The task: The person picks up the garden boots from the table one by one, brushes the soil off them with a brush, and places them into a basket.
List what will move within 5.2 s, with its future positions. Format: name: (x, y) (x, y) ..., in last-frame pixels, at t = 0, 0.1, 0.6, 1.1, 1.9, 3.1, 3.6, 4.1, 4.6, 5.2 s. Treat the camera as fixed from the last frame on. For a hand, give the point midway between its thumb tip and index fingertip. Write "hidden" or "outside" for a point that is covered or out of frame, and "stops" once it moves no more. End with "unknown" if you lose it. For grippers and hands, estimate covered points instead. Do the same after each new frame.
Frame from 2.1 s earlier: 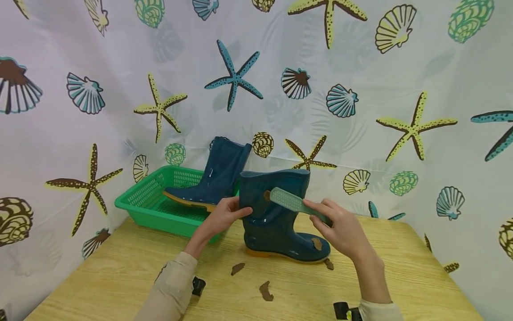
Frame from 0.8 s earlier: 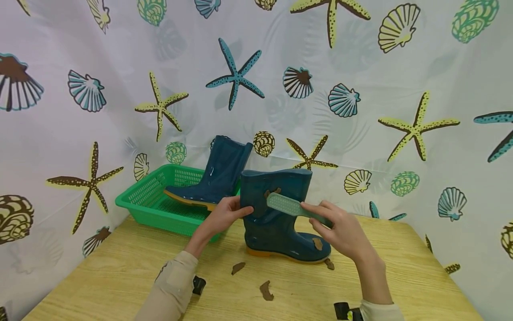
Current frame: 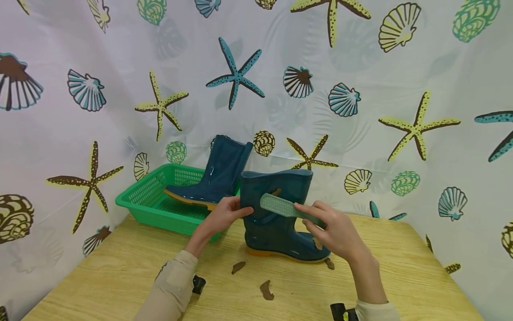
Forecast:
pale green scrub brush: (291, 210) (293, 210) (296, 206) (298, 209) (303, 207) (299, 201) (295, 209) (296, 204) (293, 212) (297, 209)
right hand: (299, 212) (301, 211) (303, 208) (306, 210) (310, 208) (306, 206) (303, 211) (304, 207) (302, 213) (305, 211)

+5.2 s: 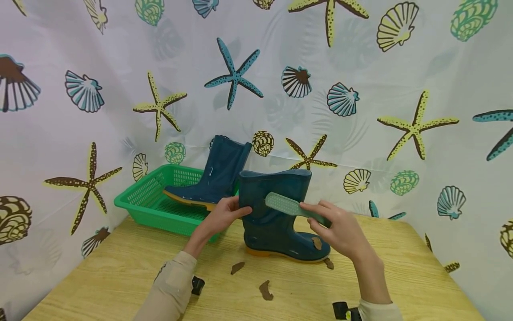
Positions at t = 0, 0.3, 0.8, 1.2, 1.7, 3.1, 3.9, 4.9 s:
pale green scrub brush: (296, 209) (296, 214) (301, 202) (304, 198) (317, 200) (329, 228) (331, 233) (327, 236)
elongated brown soil clump: (272, 199) (271, 200) (270, 202) (231, 282) stops
right hand: (304, 211) (304, 214) (308, 206) (312, 202) (323, 203) (332, 226) (334, 233) (331, 234)

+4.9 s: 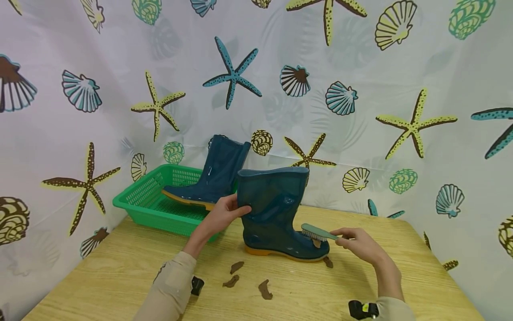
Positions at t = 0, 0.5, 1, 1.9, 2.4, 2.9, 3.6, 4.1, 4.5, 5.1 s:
pale green scrub brush: (326, 235) (328, 235) (330, 232) (334, 235) (332, 240) (334, 242) (326, 215) (329, 206) stops
small brown soil clump: (317, 243) (316, 243) (317, 243) (316, 243) (316, 246) (314, 248) (308, 268) stops
left hand: (254, 201) (254, 201) (253, 201) (253, 201) (253, 201) (253, 201) (254, 202) (254, 202) (254, 198) (237, 174)
right hand: (330, 233) (331, 234) (332, 231) (338, 233) (339, 236) (340, 237) (330, 214) (332, 207) stops

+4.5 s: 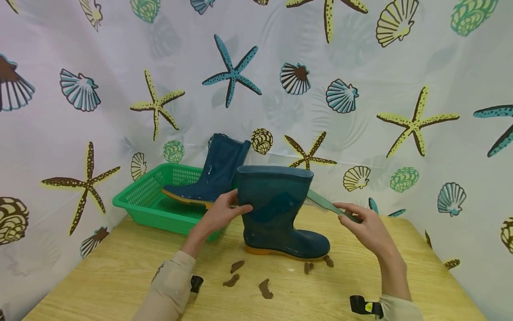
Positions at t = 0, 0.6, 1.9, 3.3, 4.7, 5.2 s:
pale green scrub brush: (331, 207) (330, 206) (328, 210) (324, 214) (315, 217) (310, 215)
left hand: (254, 197) (236, 173) (283, 202) (290, 205) (286, 209) (280, 202)
right hand: (332, 207) (330, 208) (327, 211) (323, 213) (319, 216) (317, 215)

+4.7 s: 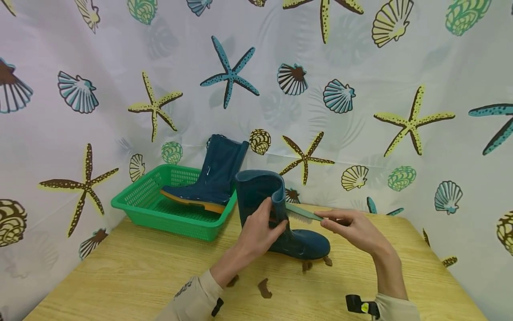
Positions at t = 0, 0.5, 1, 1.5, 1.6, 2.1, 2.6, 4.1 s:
blue rubber boot: (272, 218) (272, 220) (278, 231) (281, 234) (281, 235) (281, 234) (291, 212) (292, 210)
pale green scrub brush: (313, 217) (308, 214) (317, 317) (317, 317) (317, 317) (317, 317) (316, 317) hidden
left hand: (284, 209) (278, 202) (272, 198) (274, 199) (273, 199) (274, 197) (285, 178) (278, 183)
right hand: (316, 215) (315, 215) (309, 221) (298, 264) (298, 270) (301, 290) (309, 310) (312, 316)

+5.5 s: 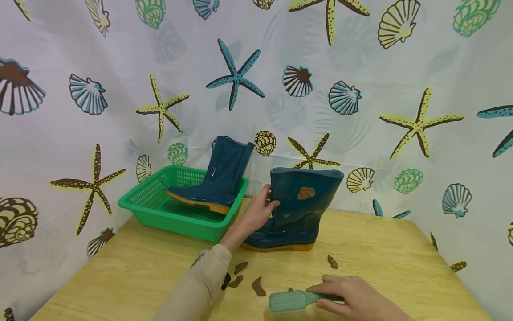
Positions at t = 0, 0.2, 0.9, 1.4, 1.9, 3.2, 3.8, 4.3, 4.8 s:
pale green scrub brush: (305, 299) (307, 273) (321, 203) (339, 193) (333, 197) (328, 202) (331, 200) (327, 203) (327, 204)
flat brown soil patch: (306, 193) (306, 193) (303, 191) (301, 190) (298, 192) (296, 201) (299, 201) (297, 202) hidden
left hand: (280, 192) (278, 192) (276, 193) (279, 195) (280, 202) (274, 205) stops
right hand: (309, 289) (312, 268) (328, 206) (343, 196) (338, 200) (332, 204) (337, 203) (332, 205) (333, 205)

